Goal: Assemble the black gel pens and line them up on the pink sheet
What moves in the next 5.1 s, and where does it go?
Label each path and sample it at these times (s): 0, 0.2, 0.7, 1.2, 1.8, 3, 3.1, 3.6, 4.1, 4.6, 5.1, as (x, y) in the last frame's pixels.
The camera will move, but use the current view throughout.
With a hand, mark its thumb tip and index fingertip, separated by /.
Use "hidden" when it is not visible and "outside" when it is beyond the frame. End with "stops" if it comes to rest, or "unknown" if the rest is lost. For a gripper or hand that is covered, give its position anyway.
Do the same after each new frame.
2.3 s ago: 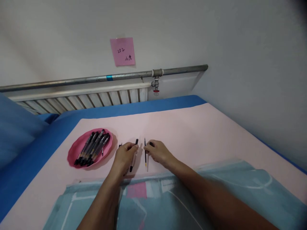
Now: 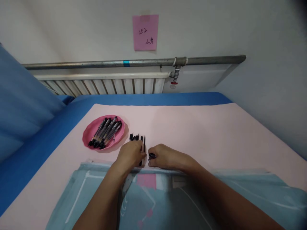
pen cap with black clip: (152, 156) (152, 156) (149, 157) (152, 140) (145, 141) (145, 140) (145, 140) hidden hidden hidden hidden
black gel pen with clear barrel: hidden hidden hidden hidden hidden hidden hidden (146, 141) (158, 149) (155, 148) (155, 146)
pen cap with black clip: hidden hidden hidden hidden hidden hidden hidden (151, 124) (162, 130) (177, 119) (169, 127)
left hand: (143, 153)/(141, 151) (144, 151)/(141, 149) (143, 148)/(140, 146) (142, 140)/(139, 142) (137, 136)/(135, 139) (113, 131)/(112, 131) (112, 130)/(112, 131) (148, 129)/(150, 133) (163, 134)/(159, 142) (161, 136)/(163, 139) (160, 135)/(158, 141)
right hand: (153, 164)/(152, 164) (153, 163)/(153, 164) (146, 164)/(143, 163) (149, 147)/(146, 143) (149, 149)/(143, 147) (154, 140)/(151, 142) (154, 140)/(151, 142) (161, 123)/(153, 126) (160, 125)/(157, 132) (171, 120)/(172, 121) (159, 128)/(161, 131)

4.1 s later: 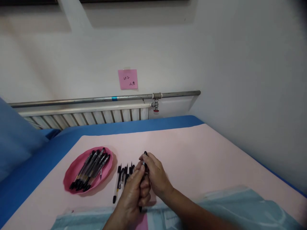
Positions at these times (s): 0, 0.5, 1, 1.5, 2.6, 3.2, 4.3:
black gel pen with clear barrel: (143, 181) (142, 180) (141, 178) (140, 181) (139, 177) (140, 178) (140, 174)
pen cap with black clip: (145, 160) (157, 147) (152, 156) (151, 158) (153, 157) (162, 149) (159, 154)
small silver pen tip: hidden (145, 159) hidden hidden (142, 157) (154, 146) hidden
left hand: (145, 164)/(144, 172) (145, 166)/(149, 168) (144, 165)/(144, 171) (143, 165)/(144, 171) (142, 165)/(143, 171) (143, 166)/(144, 172) (145, 164)/(144, 168)
right hand: (144, 155)/(141, 162) (152, 149)/(153, 149) (143, 157)/(145, 161) (141, 159)/(142, 162) (142, 158)/(142, 159) (153, 147)/(153, 149) (153, 158)/(153, 156)

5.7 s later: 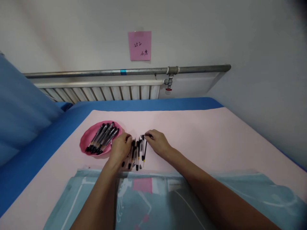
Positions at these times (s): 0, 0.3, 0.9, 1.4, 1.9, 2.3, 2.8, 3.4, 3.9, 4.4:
black gel pen with clear barrel: (143, 148) (143, 148) (143, 148) (143, 148) (143, 148) (143, 152) (142, 155) stops
pen cap with black clip: (149, 135) (145, 131) (146, 126) (151, 158) (147, 134) (147, 136) (148, 135) (153, 143) (147, 147) (146, 147)
right hand: (146, 136)/(144, 136) (143, 134)/(142, 133) (144, 128)/(141, 128) (146, 163)/(145, 164) (144, 135)/(143, 133) (143, 137)/(142, 137) (145, 138)/(142, 137) (152, 146)/(148, 139) (150, 149)/(146, 147) (148, 148)/(146, 148)

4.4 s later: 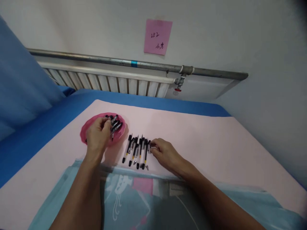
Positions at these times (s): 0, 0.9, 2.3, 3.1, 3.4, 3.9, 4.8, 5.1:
black gel pen with clear barrel: hidden hidden (160, 148) (153, 151) (152, 151) stops
pen cap with black clip: hidden hidden (169, 131) (175, 134) stops
right hand: (153, 148)/(151, 148) (163, 138)/(159, 139) (173, 123)/(166, 126) (162, 130)/(163, 134) stops

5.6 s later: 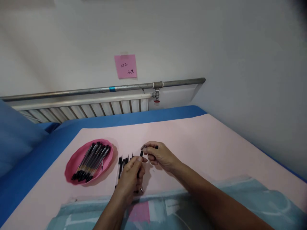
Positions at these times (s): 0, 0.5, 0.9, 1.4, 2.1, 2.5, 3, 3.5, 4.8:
black gel pen with clear barrel: (140, 169) (147, 174) (148, 176) (148, 176) (148, 176) (146, 176) (145, 176) stops
pen cap with black clip: (156, 147) hidden hidden hidden hidden hidden hidden hidden (145, 170)
thin black ink refill: hidden (162, 149) (155, 172) (155, 175) (151, 175) (148, 175) (145, 175) stops
left hand: (142, 156)/(146, 162) (152, 162)/(154, 167) (137, 158)/(135, 152) (130, 157)/(129, 153) (129, 158)/(129, 155) (129, 159)/(129, 156) (128, 159)/(129, 156) (128, 160)/(129, 157) (125, 159)/(127, 157)
right hand: (145, 150)/(145, 148) (162, 135)/(165, 136) (151, 156)/(152, 156) (148, 157)/(149, 157) (147, 162)/(149, 164) (146, 163)/(147, 165) (146, 169)/(147, 170) (151, 188)/(154, 188) (151, 171)/(149, 168)

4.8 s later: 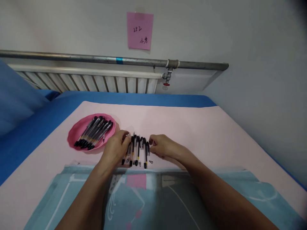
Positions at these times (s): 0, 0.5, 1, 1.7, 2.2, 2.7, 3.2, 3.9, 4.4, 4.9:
capped black gel pen: hidden hidden hidden (108, 128) (109, 129) (111, 131) (112, 131) (111, 128) (115, 127) (119, 130)
left hand: (130, 135)/(131, 134) (105, 128)/(103, 128) (104, 128)/(101, 128) (111, 126)/(110, 124) (113, 126)/(111, 126) (113, 128)/(112, 126) (114, 128)/(114, 127) (114, 126)/(113, 124) (116, 124)/(116, 123) (120, 126)/(120, 126)
right hand: (153, 150)/(151, 147) (157, 141)/(154, 141) (160, 154)/(155, 155) (159, 162)/(152, 162) (157, 163)/(151, 164) (156, 155)/(152, 151) (156, 154)/(151, 151) (153, 160)/(153, 161) stops

